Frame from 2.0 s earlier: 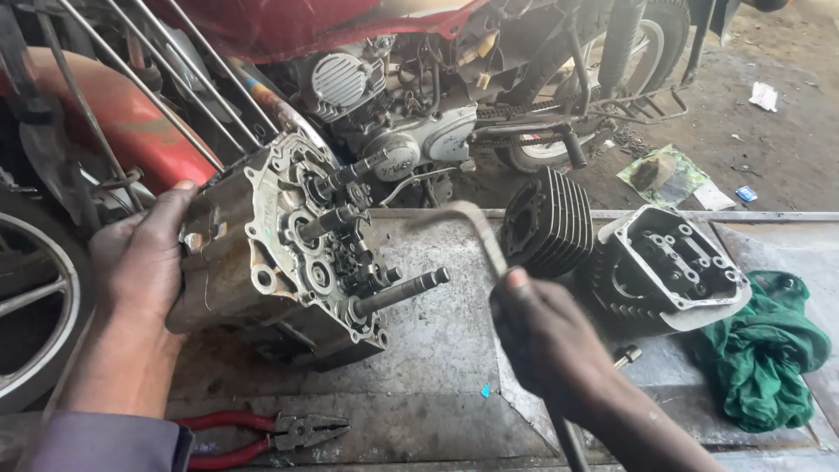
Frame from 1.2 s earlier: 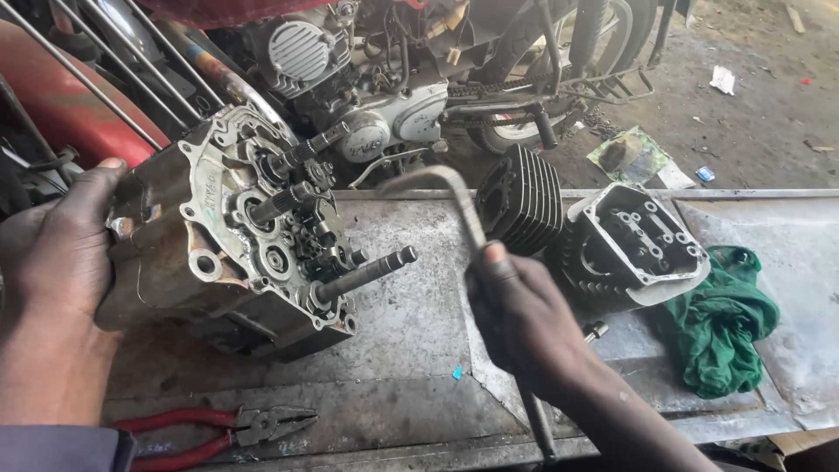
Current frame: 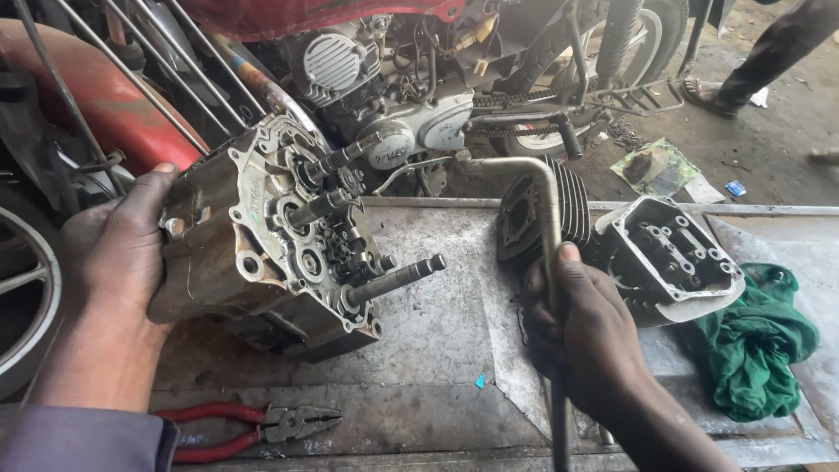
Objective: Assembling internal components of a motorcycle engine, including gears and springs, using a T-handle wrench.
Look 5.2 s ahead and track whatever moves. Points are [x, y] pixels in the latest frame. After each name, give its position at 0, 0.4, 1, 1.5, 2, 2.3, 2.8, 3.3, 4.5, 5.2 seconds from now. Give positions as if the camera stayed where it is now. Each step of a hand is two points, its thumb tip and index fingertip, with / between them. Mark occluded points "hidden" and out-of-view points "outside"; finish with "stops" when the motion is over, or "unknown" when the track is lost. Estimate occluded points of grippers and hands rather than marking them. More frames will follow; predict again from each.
L-shaped steel wrench bar: [557, 299] [555, 305] [528, 335] [548, 308] [520, 351] [541, 318] [517, 341] [544, 308] [508, 349] [538, 315]
left hand: [170, 168]/[168, 214] [171, 171]/[180, 196] [170, 172]/[177, 195] [170, 170]/[176, 201] [178, 170]/[186, 201] [173, 169]/[176, 206] [171, 173]/[176, 202] [169, 174]/[177, 196] [168, 175]/[173, 206] [170, 174]/[174, 204]
right hand: [562, 245]/[531, 292] [565, 255]/[536, 304] [508, 279]/[518, 340] [554, 248]/[534, 321] [494, 287]/[503, 354] [525, 299]/[523, 313] [497, 288]/[502, 353] [554, 253]/[523, 310] [488, 289]/[510, 354] [553, 255]/[525, 314]

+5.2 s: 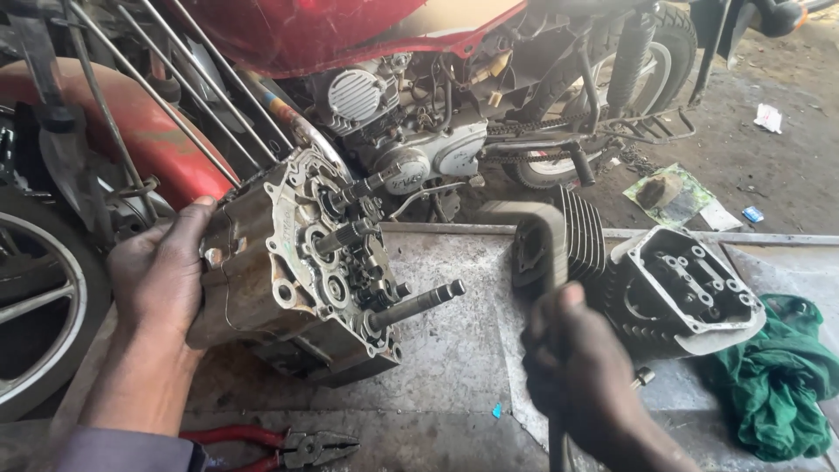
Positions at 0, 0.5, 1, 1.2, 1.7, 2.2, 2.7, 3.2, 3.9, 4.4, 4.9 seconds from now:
L-shaped steel wrench bar: [557, 341] [538, 365] [550, 349] [560, 354] [564, 330] [522, 362] [478, 349] [449, 329] [442, 323] [444, 334] [442, 333]
left hand: [209, 200]/[211, 228] [207, 200]/[212, 218] [210, 201]/[217, 222] [208, 200]/[208, 228] [208, 201]/[214, 219] [208, 200]/[215, 218] [208, 200]/[211, 221] [208, 201]/[205, 236] [205, 200]/[191, 243] [204, 201]/[195, 235] [205, 201]/[212, 225]
right hand: [572, 281]/[545, 339] [527, 296]/[508, 353] [532, 318]/[534, 349] [539, 294]/[540, 360] [578, 283]/[548, 335] [512, 301]/[520, 370] [450, 299]/[451, 303] [421, 278]/[412, 289] [417, 286]/[394, 288] [417, 279]/[393, 285] [414, 284]/[391, 275]

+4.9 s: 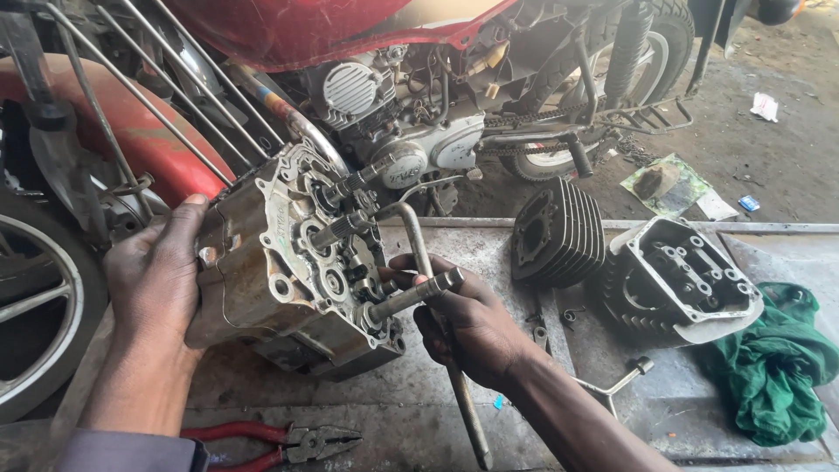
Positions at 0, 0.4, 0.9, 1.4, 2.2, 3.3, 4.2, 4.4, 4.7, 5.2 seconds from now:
L-shaped steel wrench bar: [442, 328] [436, 328] [486, 350] [487, 367] [484, 350] [481, 287] stops
left hand: [199, 199]/[207, 223] [206, 196]/[222, 213] [207, 199]/[218, 214] [206, 200]/[216, 216] [208, 197]/[216, 228] [220, 196]/[225, 217] [200, 198]/[212, 206] [207, 197]/[217, 210] [213, 198]/[223, 212] [206, 197]/[220, 212]
right hand: [412, 279]/[389, 270] [408, 291]/[389, 274] [460, 286]/[463, 307] [473, 295]/[447, 338] [466, 277]/[447, 314] [398, 275]/[357, 248] [410, 234]/[377, 232] [363, 263]/[379, 244] [356, 249]/[362, 257] [369, 259]/[359, 248]

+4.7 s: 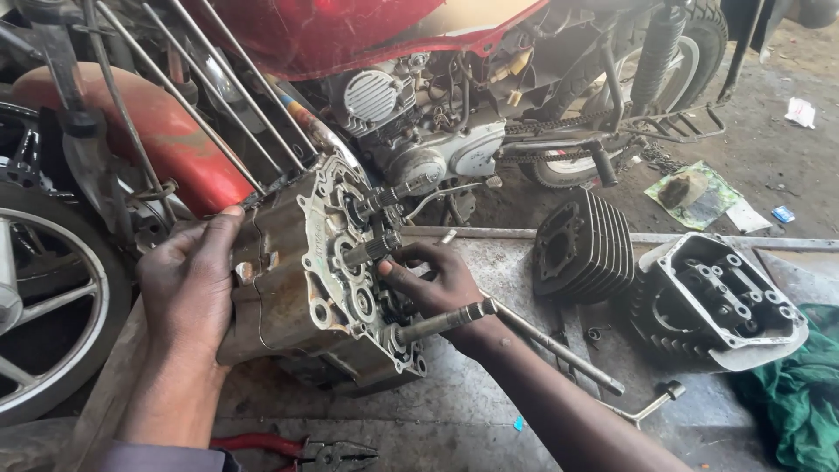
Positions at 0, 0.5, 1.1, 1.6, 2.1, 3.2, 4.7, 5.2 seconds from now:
right hand: [378, 264]/[383, 270] [391, 273]/[380, 260] [398, 270]/[389, 270] [385, 270]/[387, 279] [397, 271]/[384, 258] [390, 288]/[385, 268] [411, 291]/[386, 272] [403, 284]/[410, 294]

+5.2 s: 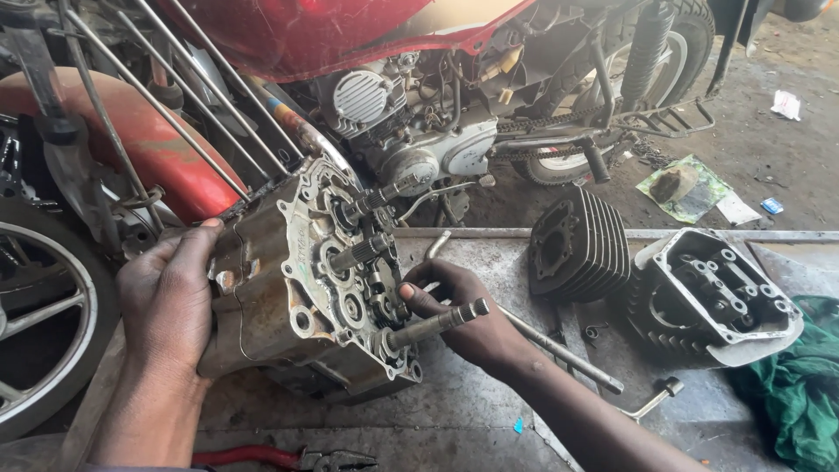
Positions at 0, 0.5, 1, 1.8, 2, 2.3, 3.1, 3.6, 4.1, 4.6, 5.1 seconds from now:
left hand: [217, 224]/[227, 228] [215, 220]/[228, 227] [212, 220]/[227, 235] [215, 218]/[229, 228] [215, 217]/[227, 238] [212, 217]/[226, 237] [213, 218]/[227, 236] [217, 217]/[231, 250] [218, 218]/[231, 235] [216, 220]/[229, 236] [218, 218]/[234, 232]
right hand: [397, 288]/[404, 297] [394, 310]/[419, 322] [397, 309]/[418, 320] [384, 323]/[374, 258] [384, 334]/[371, 258] [387, 339]/[368, 295] [390, 328]/[383, 247] [392, 322]/[376, 249] [396, 342]/[383, 245] [444, 248]/[389, 256] [429, 308]/[384, 257]

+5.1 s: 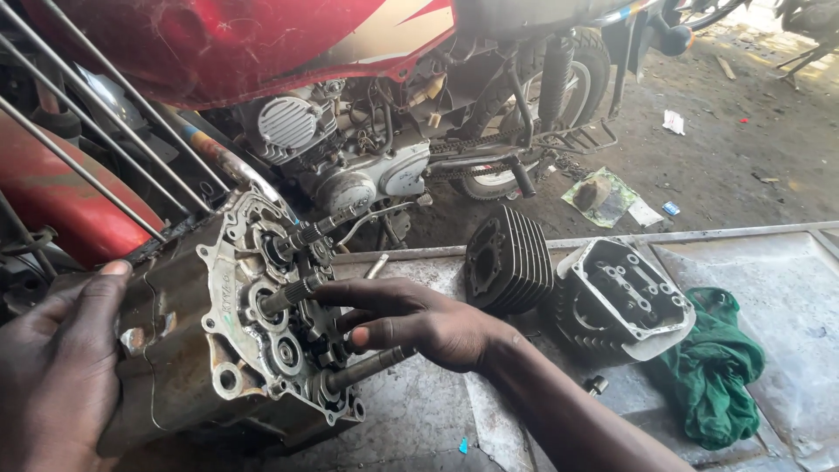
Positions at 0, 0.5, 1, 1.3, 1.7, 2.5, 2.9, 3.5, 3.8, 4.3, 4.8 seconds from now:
engine crankcase with shafts and studs: [229, 321] [246, 324] [249, 328] [245, 328] [253, 331] [290, 331] [280, 338] [264, 340] [278, 341] stops
left hand: [116, 265]/[138, 278] [153, 266]/[151, 269] [159, 267]/[145, 264] [163, 265]/[155, 256] [169, 267]/[162, 257] [222, 256]/[184, 231] [201, 260]/[196, 248] [196, 267]/[183, 265] [235, 308]/[162, 230] [269, 308]/[244, 257] [243, 298]/[243, 273]
right hand: [358, 343]/[312, 291] [361, 352]/[316, 309] [366, 343]/[333, 312] [376, 363]/[336, 317] [387, 368]/[333, 334] [427, 383]/[371, 340] [418, 407]/[365, 365] [317, 449]/[315, 415] [345, 471]/[328, 374] [520, 363]/[537, 360] [529, 341]/[537, 349]

